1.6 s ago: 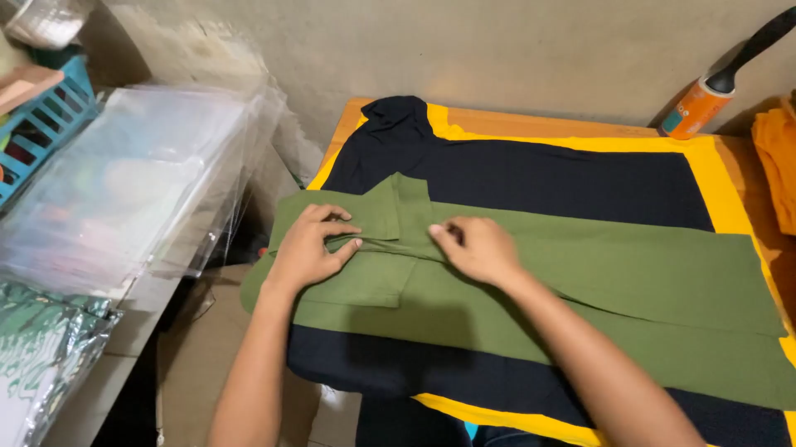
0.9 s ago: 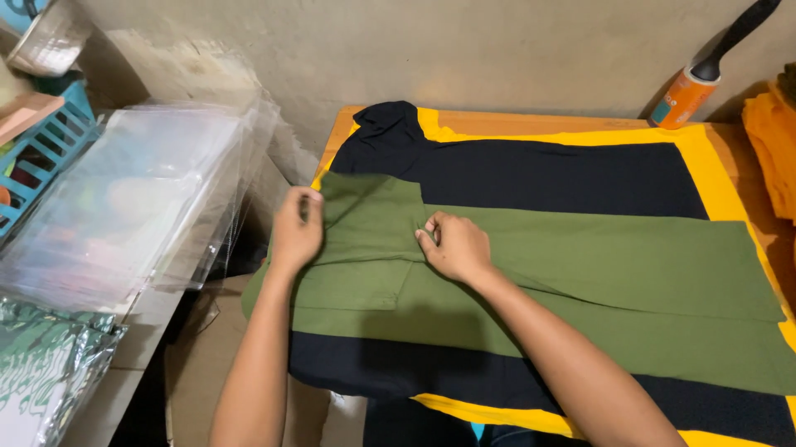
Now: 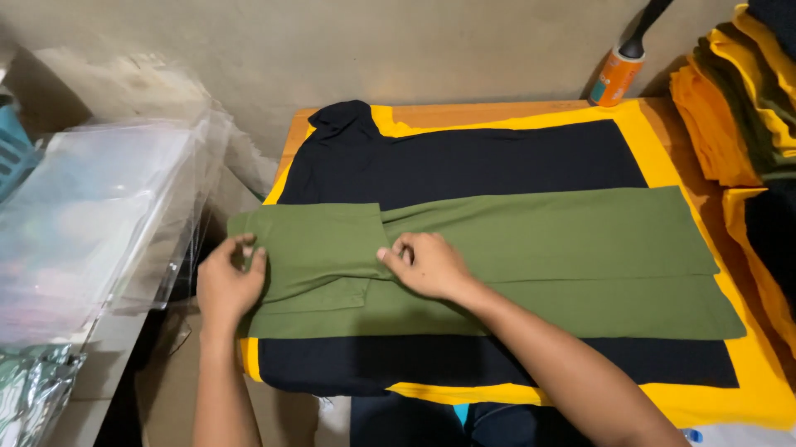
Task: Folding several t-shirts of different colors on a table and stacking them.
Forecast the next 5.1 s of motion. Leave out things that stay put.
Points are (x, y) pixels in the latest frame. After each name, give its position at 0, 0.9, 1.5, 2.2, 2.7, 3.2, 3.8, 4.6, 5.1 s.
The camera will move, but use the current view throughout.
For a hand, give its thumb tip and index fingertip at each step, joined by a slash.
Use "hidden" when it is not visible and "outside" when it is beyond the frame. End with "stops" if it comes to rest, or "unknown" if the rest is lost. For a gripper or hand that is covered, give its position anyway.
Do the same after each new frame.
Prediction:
olive green t-shirt: (485, 267) (481, 263) (473, 265) (465, 267) (465, 271) (464, 265) (471, 266) (466, 268) (456, 267)
left hand: (260, 255)/(252, 242) (251, 236)/(246, 223) (301, 234)/(296, 216) (403, 277)/(405, 278) (393, 281)/(400, 286) (329, 303)/(328, 260) (260, 323)/(272, 289) (395, 267)/(388, 218) (455, 345)/(458, 300)
right hand: (383, 255)/(397, 260) (374, 246)/(386, 213) (475, 245)/(491, 210) (694, 272)/(685, 261) (723, 299)/(701, 275) (615, 228)/(617, 195) (641, 206)/(645, 180) (674, 226)/(710, 225) (677, 234)/(677, 210)

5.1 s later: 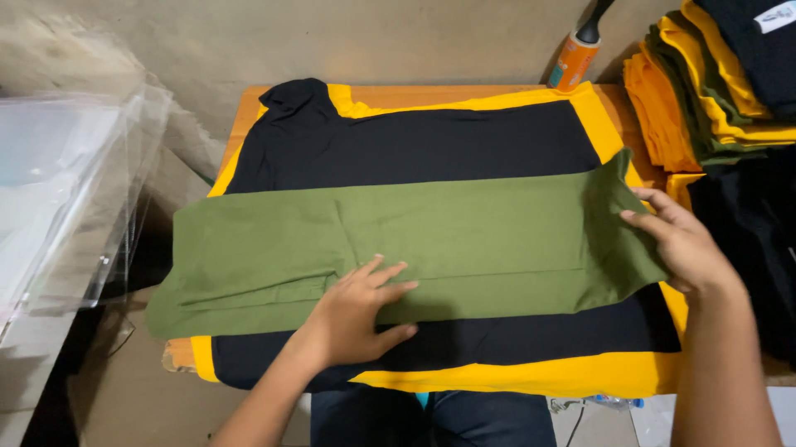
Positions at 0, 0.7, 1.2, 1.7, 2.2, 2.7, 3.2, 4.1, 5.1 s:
olive green t-shirt: (417, 252) (362, 253) (347, 253) (348, 255) (345, 256) (363, 261) (364, 258) (473, 231) (475, 227)
left hand: (412, 332)/(416, 286) (453, 222)/(433, 203) (400, 231)/(383, 191) (423, 226)/(411, 201) (419, 231)/(410, 201) (287, 232)/(280, 214) (169, 210)/(161, 211) (272, 173)/(261, 155) (430, 222)/(415, 179)
right hand: (626, 216)/(627, 193) (474, 237)/(467, 215) (416, 237)/(422, 193) (420, 239)/(431, 190) (468, 291)/(476, 243) (492, 215)/(505, 234) (499, 210)/(498, 210) (625, 207)/(638, 205) (627, 204)/(630, 201)

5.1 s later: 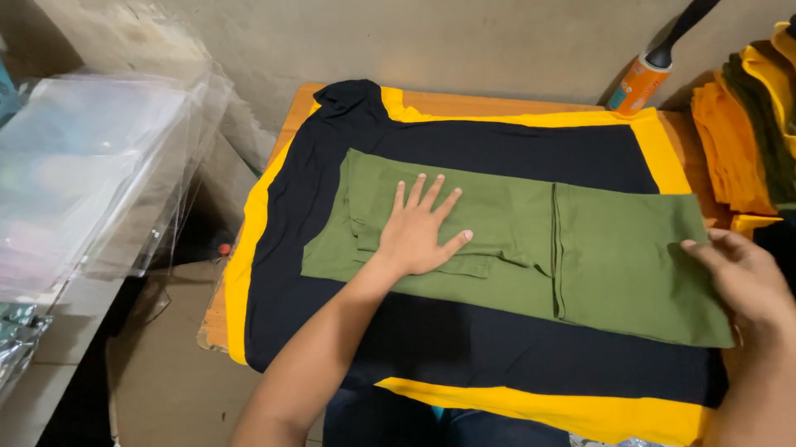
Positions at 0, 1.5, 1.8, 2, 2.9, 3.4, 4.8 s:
olive green t-shirt: (516, 245) (406, 229) (407, 230) (409, 223) (407, 221) (421, 230) (465, 265)
left hand: (472, 234)/(460, 189) (375, 184)/(367, 146) (422, 185)/(400, 166) (412, 182)/(397, 160) (340, 178)/(340, 184) (426, 202)/(402, 179) (382, 229)/(373, 209)
right hand: (684, 240)/(687, 237) (407, 216)/(436, 172) (416, 223)/(442, 177) (424, 279)/(449, 212) (443, 241)/(462, 195) (487, 217)/(512, 179) (571, 257)/(570, 241)

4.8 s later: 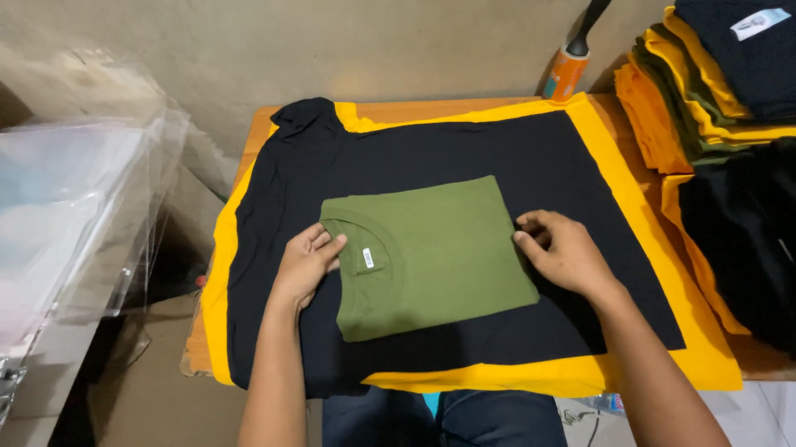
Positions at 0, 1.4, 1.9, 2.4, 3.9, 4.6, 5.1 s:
olive green t-shirt: (429, 258) outside hidden hidden hidden hidden hidden
black t-shirt: (454, 161) (454, 161) (454, 161) (454, 161) (448, 251) (444, 257) (455, 255)
left hand: (347, 235)/(337, 219) outside outside/(769, 246) (406, 285)/(396, 252) (260, 277)/(219, 262) (260, 165)/(261, 171) (266, 152)/(264, 161)

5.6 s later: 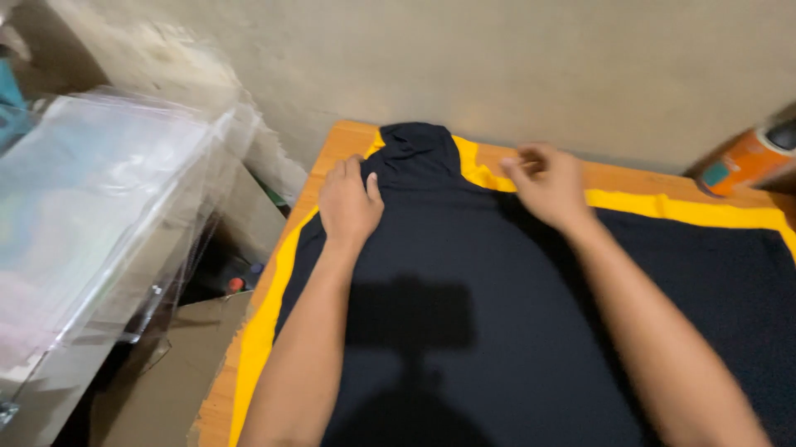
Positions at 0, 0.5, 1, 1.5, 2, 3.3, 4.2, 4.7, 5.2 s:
black t-shirt: (510, 335) (495, 317) (483, 308) (478, 307) (510, 332) (562, 403) (558, 412) (557, 430) outside
left hand: (373, 178)/(361, 162) (363, 182)/(368, 175) (360, 182)/(356, 151) (362, 188)/(361, 154) (361, 178)/(354, 165) (323, 413)/(317, 365) outside outside outside
right hand: (505, 165)/(519, 158) (455, 101)/(470, 102) (425, 121)/(416, 103) (403, 68)/(419, 67) (464, 276)/(473, 231) outside outside outside unknown

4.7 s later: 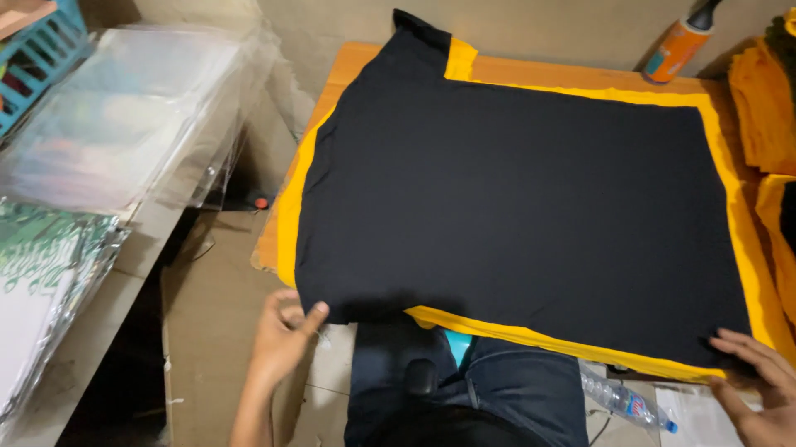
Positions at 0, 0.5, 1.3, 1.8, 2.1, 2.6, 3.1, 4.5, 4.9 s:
black t-shirt: (516, 211) (501, 202) (518, 164) (521, 164) (515, 164) (517, 166) (514, 171) (502, 166) (496, 161)
left hand: (322, 306)/(302, 298) (283, 282)/(291, 285) (327, 190)/(316, 168) (301, 197)/(300, 191) (308, 209)/(303, 194) (400, 187)/(396, 158) (377, 132)/(384, 121) (370, 121)/(360, 89) (360, 129)/(367, 92)

